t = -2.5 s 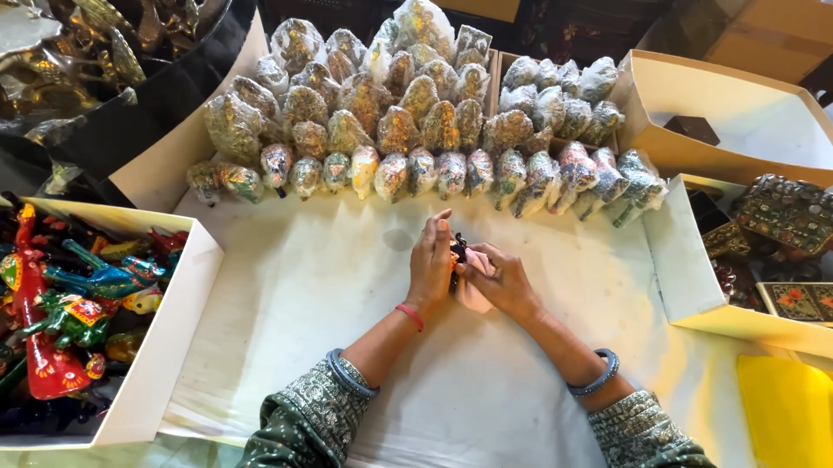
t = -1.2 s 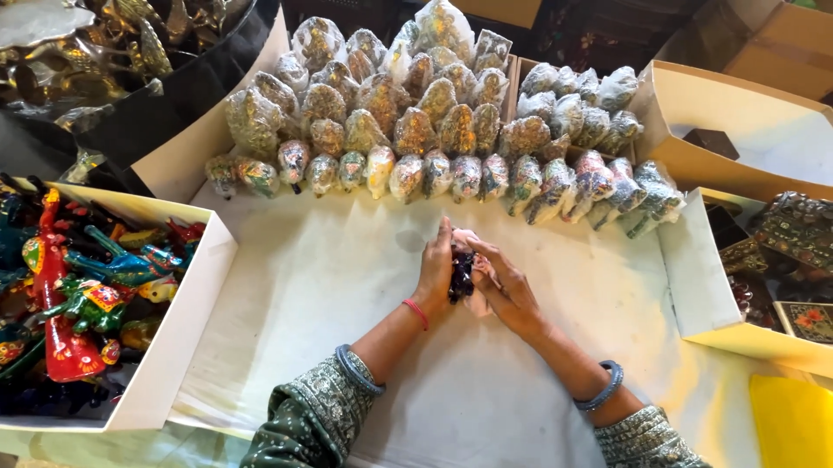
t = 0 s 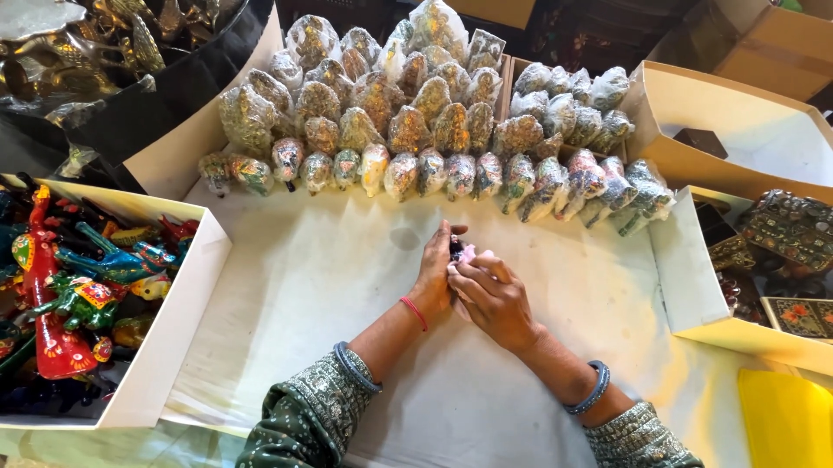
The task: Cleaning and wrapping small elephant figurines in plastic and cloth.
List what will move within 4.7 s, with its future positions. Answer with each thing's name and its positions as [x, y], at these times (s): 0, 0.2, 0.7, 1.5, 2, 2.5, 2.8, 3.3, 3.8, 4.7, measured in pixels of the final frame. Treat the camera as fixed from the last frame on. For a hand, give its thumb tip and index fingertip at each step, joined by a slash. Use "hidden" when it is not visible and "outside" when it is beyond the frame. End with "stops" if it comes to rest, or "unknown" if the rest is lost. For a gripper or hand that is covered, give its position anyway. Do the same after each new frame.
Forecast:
small dark painted elephant figurine: [457, 252] [454, 252] [437, 248] [449, 258] [456, 264] [476, 288] [469, 283] [459, 274] stops
pink cloth: [467, 261] [465, 264] [472, 282] [466, 282] [474, 297] [495, 289] [502, 282] [474, 299] [478, 301] [467, 274]
left hand: [442, 223]/[463, 230] [439, 218]/[460, 228] [424, 220]/[436, 217] [432, 220]/[445, 226] [452, 222]/[466, 204] [488, 247]/[483, 260] [460, 229]/[472, 245] [450, 226]/[464, 238] [444, 224]/[463, 240] [445, 221]/[463, 232]
right hand: [457, 294]/[453, 274] [455, 295]/[451, 271] [471, 268]/[478, 262] [456, 282]/[464, 273] [467, 271]/[465, 236] [495, 250]/[494, 248] [516, 242]/[509, 247] [463, 279]/[465, 254] [481, 265]/[477, 269] [461, 282]/[466, 253]

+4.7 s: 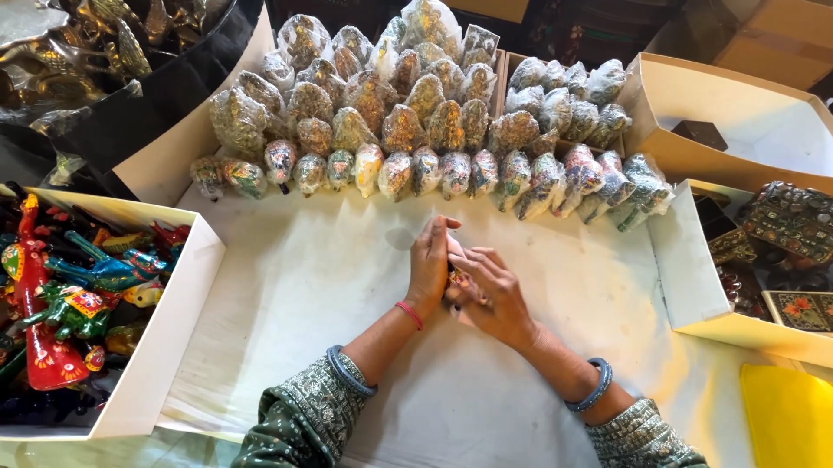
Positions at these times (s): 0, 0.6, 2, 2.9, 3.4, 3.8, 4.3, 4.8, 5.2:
small dark painted elephant figurine: [453, 277] [443, 270] [463, 256] [459, 256] [470, 272] [456, 264] [451, 263] [471, 248] [472, 241]
pink cloth: [461, 272] [458, 269] [497, 265] [473, 265] [501, 253] [491, 255] [488, 262] [512, 252] [503, 252]
left hand: [438, 219]/[457, 229] [419, 215]/[439, 222] [452, 221]/[467, 231] [449, 219]/[478, 238] [476, 234]/[481, 235] [451, 220]/[470, 232] [449, 216]/[472, 236] [468, 232]/[467, 233] [471, 235]/[468, 227]
right hand: [455, 280]/[460, 250] [440, 294]/[449, 257] [502, 236]/[490, 237] [463, 261]/[466, 234] [486, 244]/[491, 234] [471, 255]/[477, 244] [467, 260]/[468, 247] [490, 243]/[494, 236] [485, 245]/[484, 248]

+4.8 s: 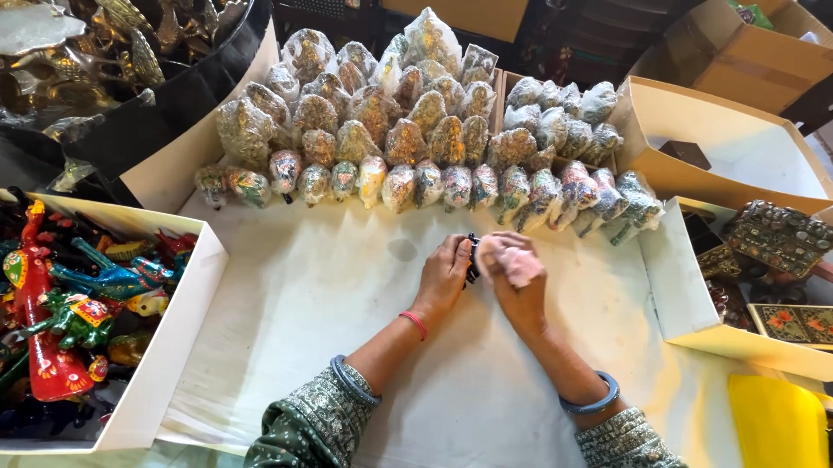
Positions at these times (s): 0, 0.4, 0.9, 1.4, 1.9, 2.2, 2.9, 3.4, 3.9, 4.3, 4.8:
small dark painted elephant figurine: [470, 257] [472, 251] [459, 254] [459, 255] [450, 251] stops
pink cloth: [512, 263] [502, 262] [471, 278] [493, 261] [472, 270] [497, 261] [467, 278] [463, 283] [479, 271] [471, 274] [467, 281]
left hand: [467, 242]/[465, 243] [472, 245]/[469, 237] [451, 235]/[454, 246] [455, 234]/[456, 242] [436, 227]/[446, 236] [430, 227]/[440, 236] [441, 230]/[447, 234] [441, 229]/[443, 232] [428, 225]/[442, 228] [440, 229]/[446, 229] [437, 228]/[444, 226]
right hand: [490, 254]/[494, 246] [484, 256]/[482, 258] [471, 279]/[468, 251] [482, 259]/[494, 247] [471, 280]/[463, 253] [487, 268]/[485, 253] [468, 286]/[467, 253] [462, 292]/[458, 257] [473, 278]/[467, 258] [456, 283]/[459, 251] [458, 290]/[452, 258]

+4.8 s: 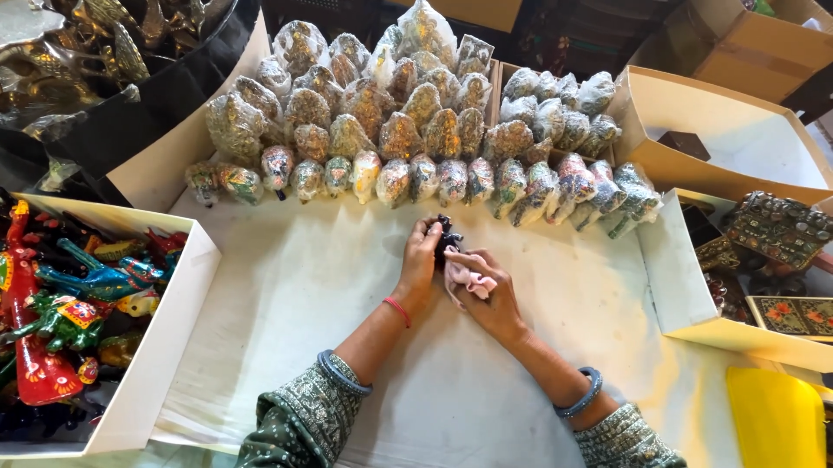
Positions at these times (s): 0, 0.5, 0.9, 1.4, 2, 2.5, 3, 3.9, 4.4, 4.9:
pink cloth: [466, 277] [462, 278] [469, 275] [473, 274] [462, 282] [461, 284] [469, 273] [483, 272] [510, 258] [470, 272]
left hand: [436, 223]/[442, 221] [430, 221]/[438, 217] [431, 221]/[442, 221] [431, 222]/[442, 216] [439, 222]/[448, 218] [443, 223]/[452, 219] [433, 220]/[446, 219] [454, 226]/[462, 220] [433, 219]/[450, 219] [447, 220]/[471, 234]
right hand: [457, 286]/[451, 253] [447, 287]/[454, 241] [455, 280]/[463, 250] [463, 273]/[464, 259] [449, 284]/[456, 240] [448, 286]/[458, 240] [462, 273]/[480, 250] [478, 263]/[487, 254] [512, 247]/[526, 241] [460, 271]/[473, 237]

